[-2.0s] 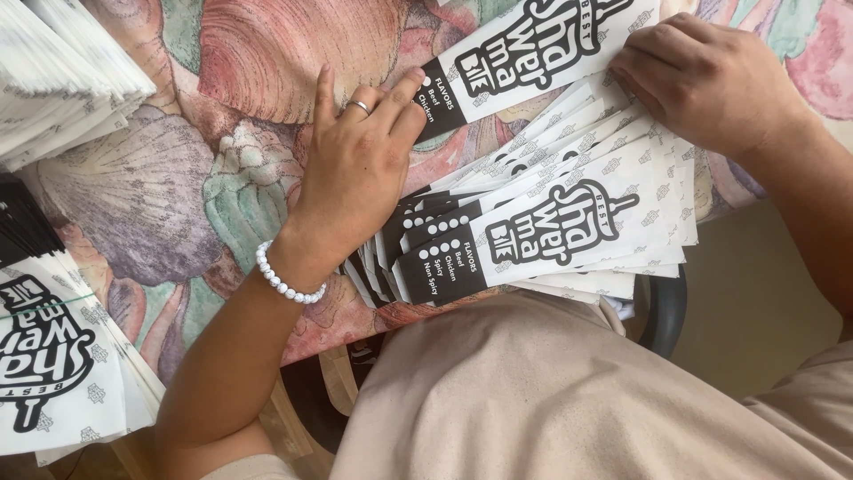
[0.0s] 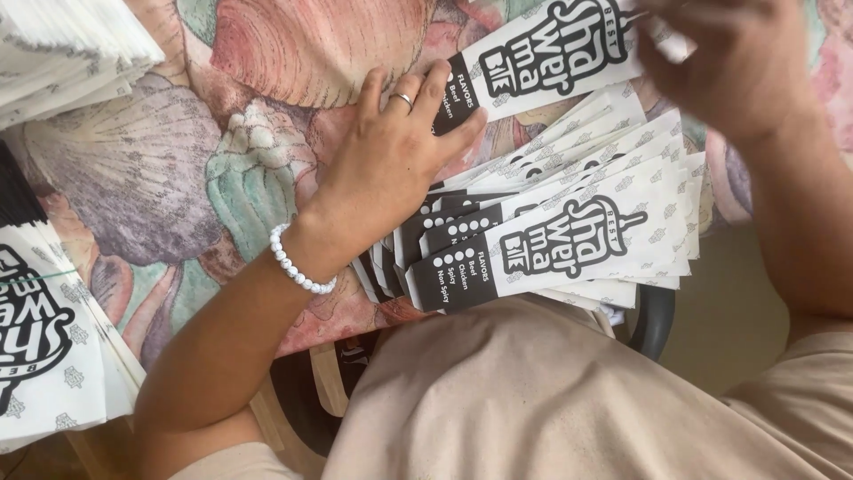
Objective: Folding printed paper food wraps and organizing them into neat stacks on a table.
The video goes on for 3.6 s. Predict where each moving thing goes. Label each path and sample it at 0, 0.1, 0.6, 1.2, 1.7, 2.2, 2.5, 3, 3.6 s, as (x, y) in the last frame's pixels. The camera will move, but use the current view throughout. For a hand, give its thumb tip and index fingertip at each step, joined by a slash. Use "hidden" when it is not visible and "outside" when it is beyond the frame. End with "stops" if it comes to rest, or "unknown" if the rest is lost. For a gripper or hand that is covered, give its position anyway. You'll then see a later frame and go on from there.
single printed shawarma wrap: (536, 60) (539, 61) (546, 58) (550, 54) (550, 57) (549, 58) (545, 57) (543, 59) (568, 63)
left hand: (415, 138)/(480, 110) (414, 134)/(489, 107) (468, 140)/(467, 129) (454, 124)/(511, 94) (453, 118)/(512, 98) (454, 122)/(515, 96) (454, 127)/(519, 98) (431, 154)/(428, 120) (433, 117)/(439, 94)
right hand: (662, 1)/(642, 19) (585, 88)/(571, 97) (639, 75)/(636, 63) (643, 73)/(633, 74) (506, 53)/(488, 20) outside/(645, 13) (648, 77)/(615, 87) (666, 48)/(643, 57) (540, 70)/(555, 78)

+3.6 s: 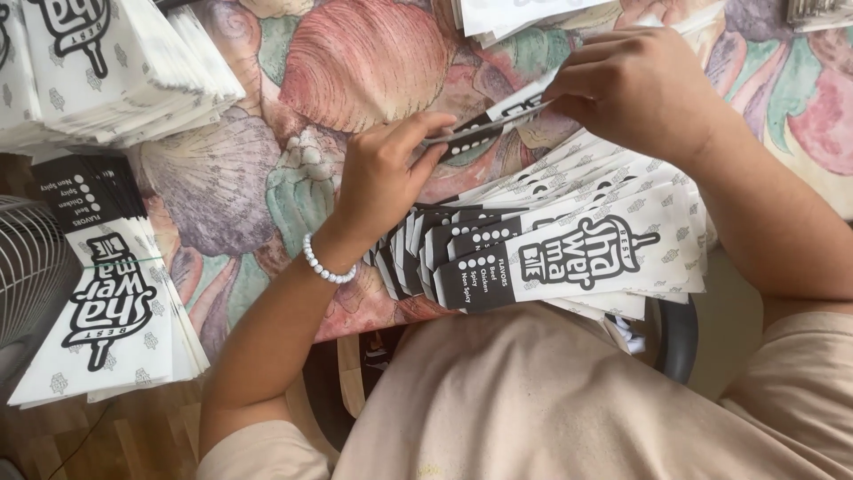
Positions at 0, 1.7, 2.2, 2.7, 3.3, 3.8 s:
single printed shawarma wrap: (560, 96) hidden hidden (569, 179) (535, 186) hidden
single printed shawarma wrap: (526, 101) (584, 151) (577, 247) (645, 208) (566, 238) hidden
left hand: (447, 140)/(450, 120) (431, 168)/(421, 167) (429, 266)/(411, 255) (448, 298)/(459, 291) (508, 313)/(511, 208) (496, 301)/(489, 175)

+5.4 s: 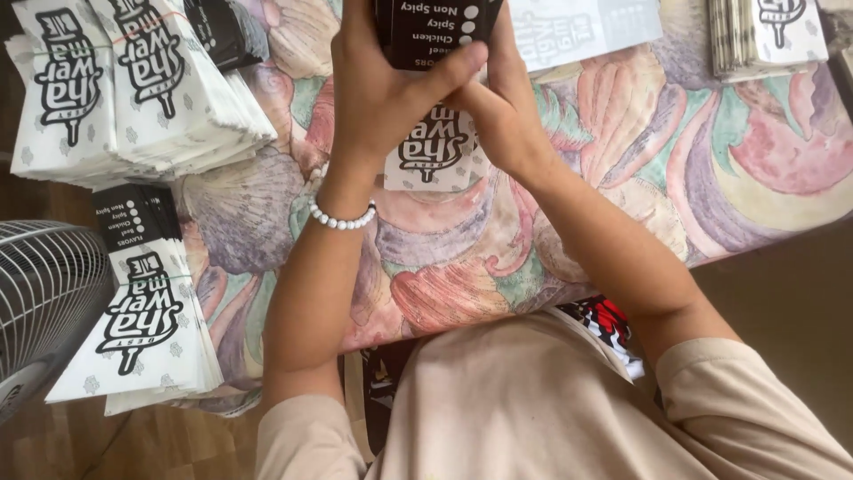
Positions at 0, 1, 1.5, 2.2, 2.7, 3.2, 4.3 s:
stack of printed shawarma wraps: (436, 80) (431, 108) (437, 101) (447, 89) (436, 75) (422, 71) (427, 84)
left hand: (481, 50)/outside (460, 75)/(429, 56) unknown
right hand: (453, 76)/(451, 3) (468, 103)/(457, 49) unknown

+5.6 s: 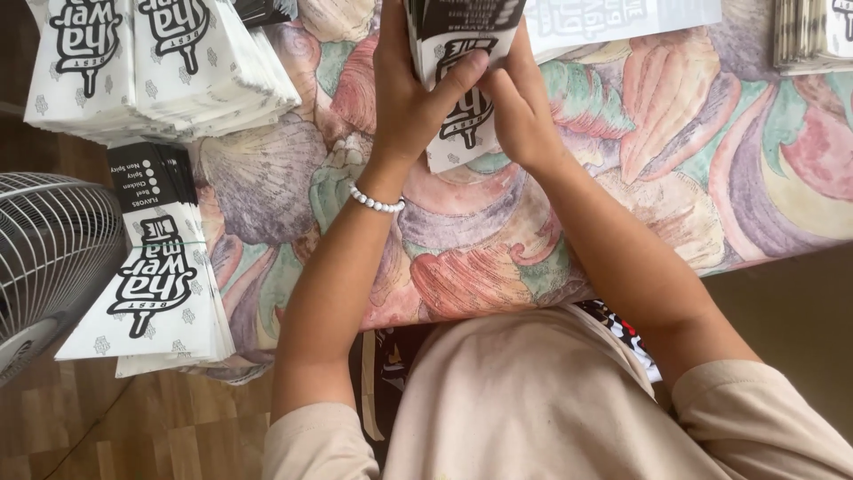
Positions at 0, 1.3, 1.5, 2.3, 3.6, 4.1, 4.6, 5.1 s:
stack of printed shawarma wraps: (464, 67) (461, 62) (495, 99) (549, 142) (550, 138) (547, 135) (538, 139) (540, 140)
left hand: (478, 49)/outside (470, 50)/(447, 43) (504, 161)/(474, 113) (465, 163)/(454, 119) (444, 163)/(455, 127) (449, 183)/(448, 131) (452, 183)/(447, 130) (457, 187)/(449, 129)
right hand: (483, 64)/(467, 25) (478, 63)/(473, 51) (529, 102)/(498, 87) (570, 208)/(541, 81) (623, 194)/(682, 60) (601, 207)/(632, 36) (548, 191)/(516, 72) (549, 190)/(516, 68)

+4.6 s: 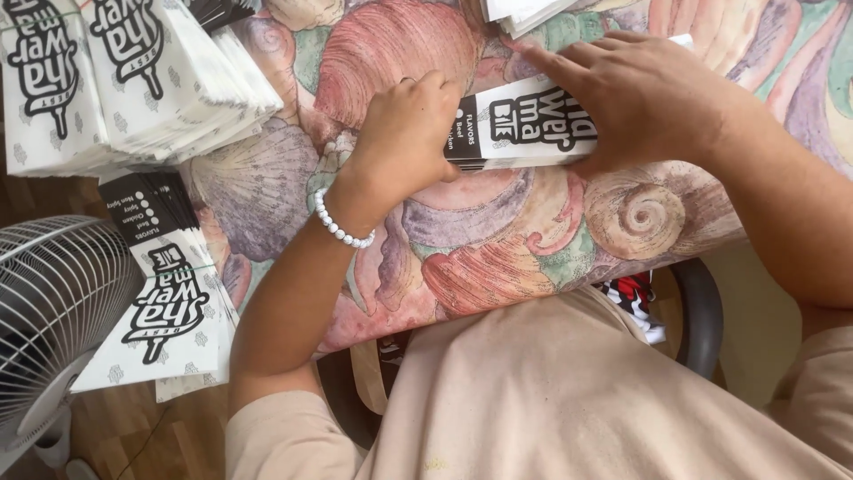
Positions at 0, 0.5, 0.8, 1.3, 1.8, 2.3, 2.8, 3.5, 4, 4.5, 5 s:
left hand: (459, 177)/(445, 120) (464, 181)/(448, 118) (466, 179)/(445, 123) (506, 169)/(501, 112) (474, 143)/(486, 117) (463, 144)/(495, 110) (484, 150)/(481, 144) (485, 149)/(500, 119) (489, 156)/(523, 108) (505, 159)/(514, 96) (488, 152)/(512, 98)
right hand: (565, 179)/(517, 46) (565, 178)/(516, 42) (522, 162)/(506, 134) (517, 165)/(495, 162) (511, 149)/(498, 98) (514, 153)/(492, 89) (513, 165)/(491, 91) (533, 162)/(517, 70) (569, 161)/(554, 57) (572, 155)/(558, 74) (584, 132)/(577, 66)

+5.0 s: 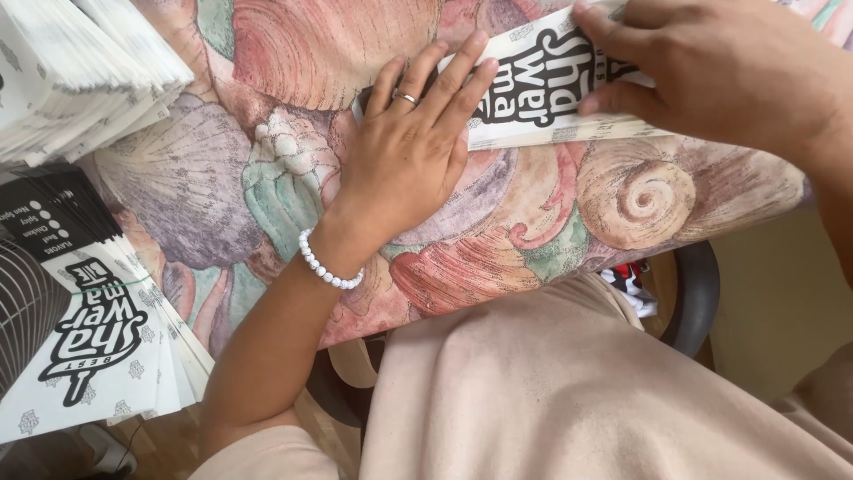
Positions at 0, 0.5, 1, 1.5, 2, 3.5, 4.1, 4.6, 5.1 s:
stack of printed shawarma wraps: (533, 83) (531, 90) (538, 92) (532, 90) (546, 90) (546, 84) (556, 82) (546, 89) (541, 88)
left hand: (467, 131)/(495, 62) (475, 134)/(489, 92) (494, 154)/(474, 102) (434, 170)/(417, 73) (427, 163)/(420, 64) (438, 160)/(415, 85) (440, 163)/(422, 74) (442, 162)/(421, 82) (467, 158)/(455, 35)
right hand: (586, 103)/(579, 9) (610, 125)/(641, 38) unknown

